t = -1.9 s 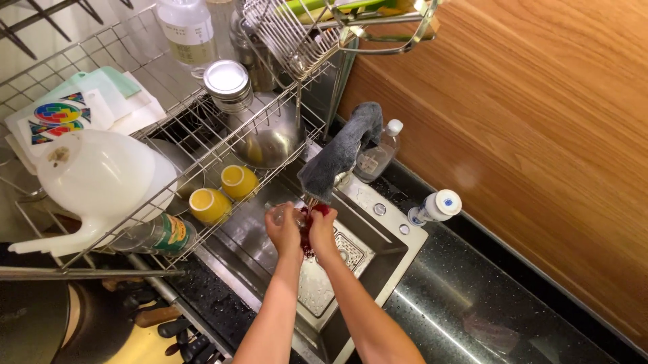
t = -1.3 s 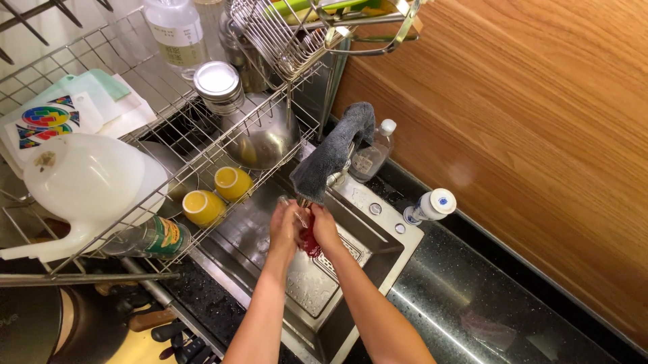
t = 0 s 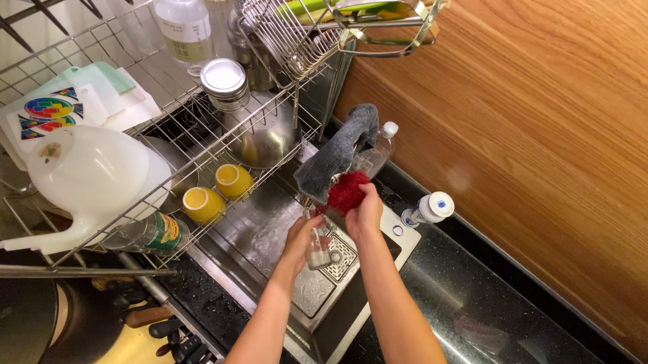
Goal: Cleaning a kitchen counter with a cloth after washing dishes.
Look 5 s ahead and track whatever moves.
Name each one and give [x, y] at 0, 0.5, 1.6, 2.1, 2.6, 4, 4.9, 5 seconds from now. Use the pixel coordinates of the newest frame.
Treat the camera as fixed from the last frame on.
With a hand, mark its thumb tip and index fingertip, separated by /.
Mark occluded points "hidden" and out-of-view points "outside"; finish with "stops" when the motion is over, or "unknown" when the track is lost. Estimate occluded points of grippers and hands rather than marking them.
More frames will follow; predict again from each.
clear drinking glass: [317, 243] [320, 241] [299, 210] [286, 239] [296, 240] [308, 216] [274, 233] [275, 230]
red scrubbing cloth: [347, 191] [340, 212] [335, 182] [329, 182] [329, 182] [337, 194] [301, 207] [303, 203]
left hand: [319, 217]/[319, 218] [329, 210]/[333, 210] [305, 174]/[310, 182] [286, 212]/[282, 212] [295, 202]/[294, 213] [308, 176]/[308, 171] [292, 200]/[292, 193] [293, 198]/[293, 192]
right hand: [360, 184]/[357, 176] [338, 216]/[344, 200] [346, 183]/[343, 177] [318, 218]/[317, 221] [305, 213]/[294, 218] [343, 202]/[352, 204] [294, 224]/[308, 206] [294, 223]/[305, 203]

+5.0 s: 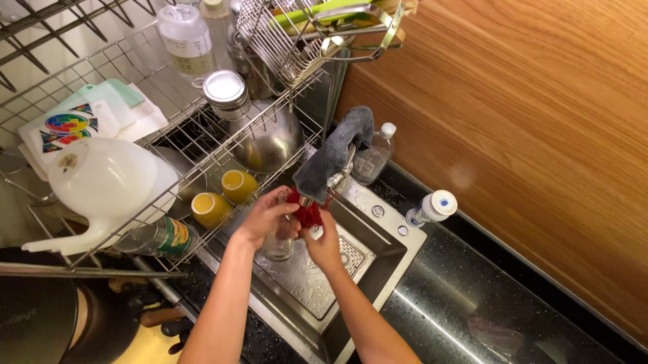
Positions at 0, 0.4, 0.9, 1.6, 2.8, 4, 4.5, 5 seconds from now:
clear drinking glass: [279, 239] [290, 223] [298, 228] [306, 240] [297, 235] [283, 275] [290, 286] [328, 282]
red scrubbing cloth: [307, 210] [344, 181] [336, 185] [334, 194] stops
left hand: [296, 206]/[296, 200] [297, 188]/[296, 183] [307, 200]/[309, 201] [297, 212]/[305, 213] [288, 214]/[307, 225] [260, 257]/[282, 261] [270, 264]/[288, 273] [284, 280]/[281, 278]
right hand: [299, 231]/[309, 210] [351, 179]/[357, 174] [340, 199]/[352, 192] [315, 211]/[306, 218] [301, 225]/[310, 216] [348, 182]/[332, 184] [277, 313]/[299, 271] [324, 275]/[345, 273]

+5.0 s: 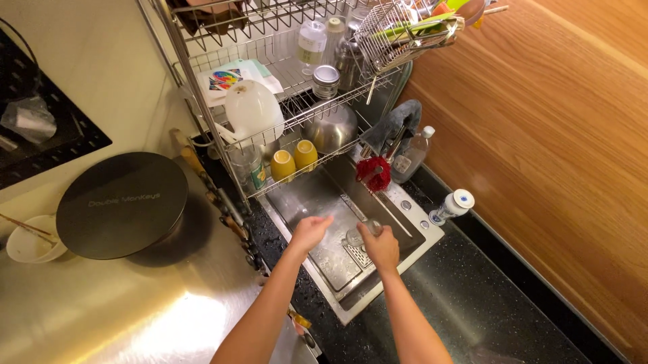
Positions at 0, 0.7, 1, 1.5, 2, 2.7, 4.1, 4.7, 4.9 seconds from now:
clear drinking glass: [362, 234] [343, 177] [338, 150] [334, 138] [337, 142] [337, 142] [337, 142] hidden hidden
left hand: [333, 216]/[326, 223] [331, 224]/[324, 224] [328, 226]/[323, 227] [329, 221]/[325, 223] [335, 228]/[328, 225] [354, 270]/[349, 238] [345, 343]/[341, 301] outside outside
right hand: [362, 224]/[376, 234] [339, 179]/[358, 174] [330, 149]/[350, 138] [325, 144]/[337, 126] [329, 158]/[353, 135] [353, 252]/[358, 234] [339, 303]/[344, 280] outside outside

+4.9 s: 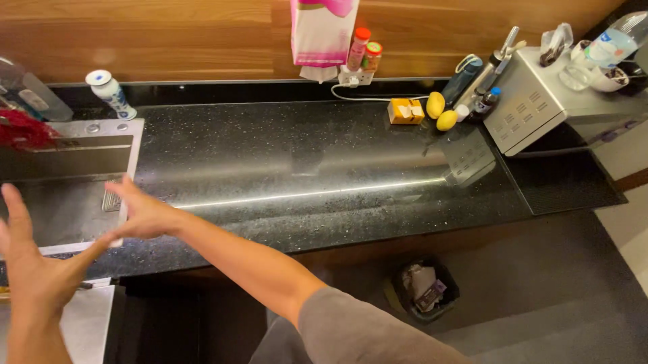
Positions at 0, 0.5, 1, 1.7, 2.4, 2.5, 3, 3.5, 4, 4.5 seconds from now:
larger yellow mango: [435, 104] [435, 104] [435, 104] [440, 98] [460, 142] [461, 148] [466, 162] [436, 149] [386, 105] [384, 110]
smaller yellow mango: [447, 120] [447, 120] [450, 114] [457, 133] [465, 156] [468, 161] [477, 173] [457, 148] [438, 124] [419, 101]
yellow-orange box: [406, 111] [406, 111] [406, 111] [406, 111] [408, 107] [410, 105] [431, 101] stops
left hand: [89, 239]/[54, 224] [278, 181]/[271, 175] [388, 149]/[383, 146] [396, 137]/[391, 139] [422, 113]/[401, 103] [425, 112]/[403, 103] [440, 106]/[425, 100] [416, 121]/[403, 122] [372, 140]/[366, 142] [355, 154]/[349, 154]
right hand: [113, 220]/[119, 201] [357, 135]/[364, 129] [440, 117]/[463, 116] [433, 96]/[453, 101] [469, 131]/[461, 141] [470, 139]/[462, 150] [478, 151]/[468, 165] [444, 141]/[448, 151] [390, 111]/[404, 104] [395, 119]/[413, 105]

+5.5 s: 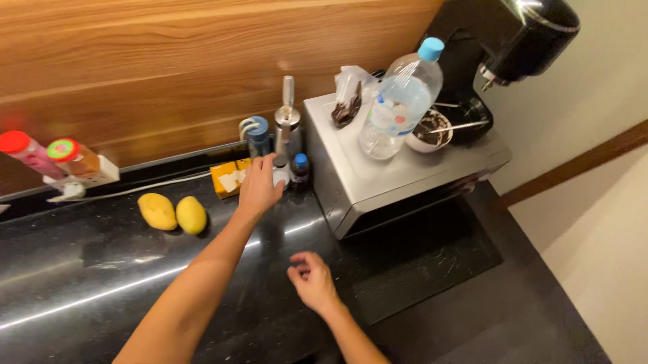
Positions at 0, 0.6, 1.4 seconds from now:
left hand: [283, 183]/[274, 156] [289, 170]/[279, 149] [298, 174]/[284, 162]
right hand: [290, 269]/[294, 258] [325, 272]/[324, 268] [328, 278]/[327, 274]

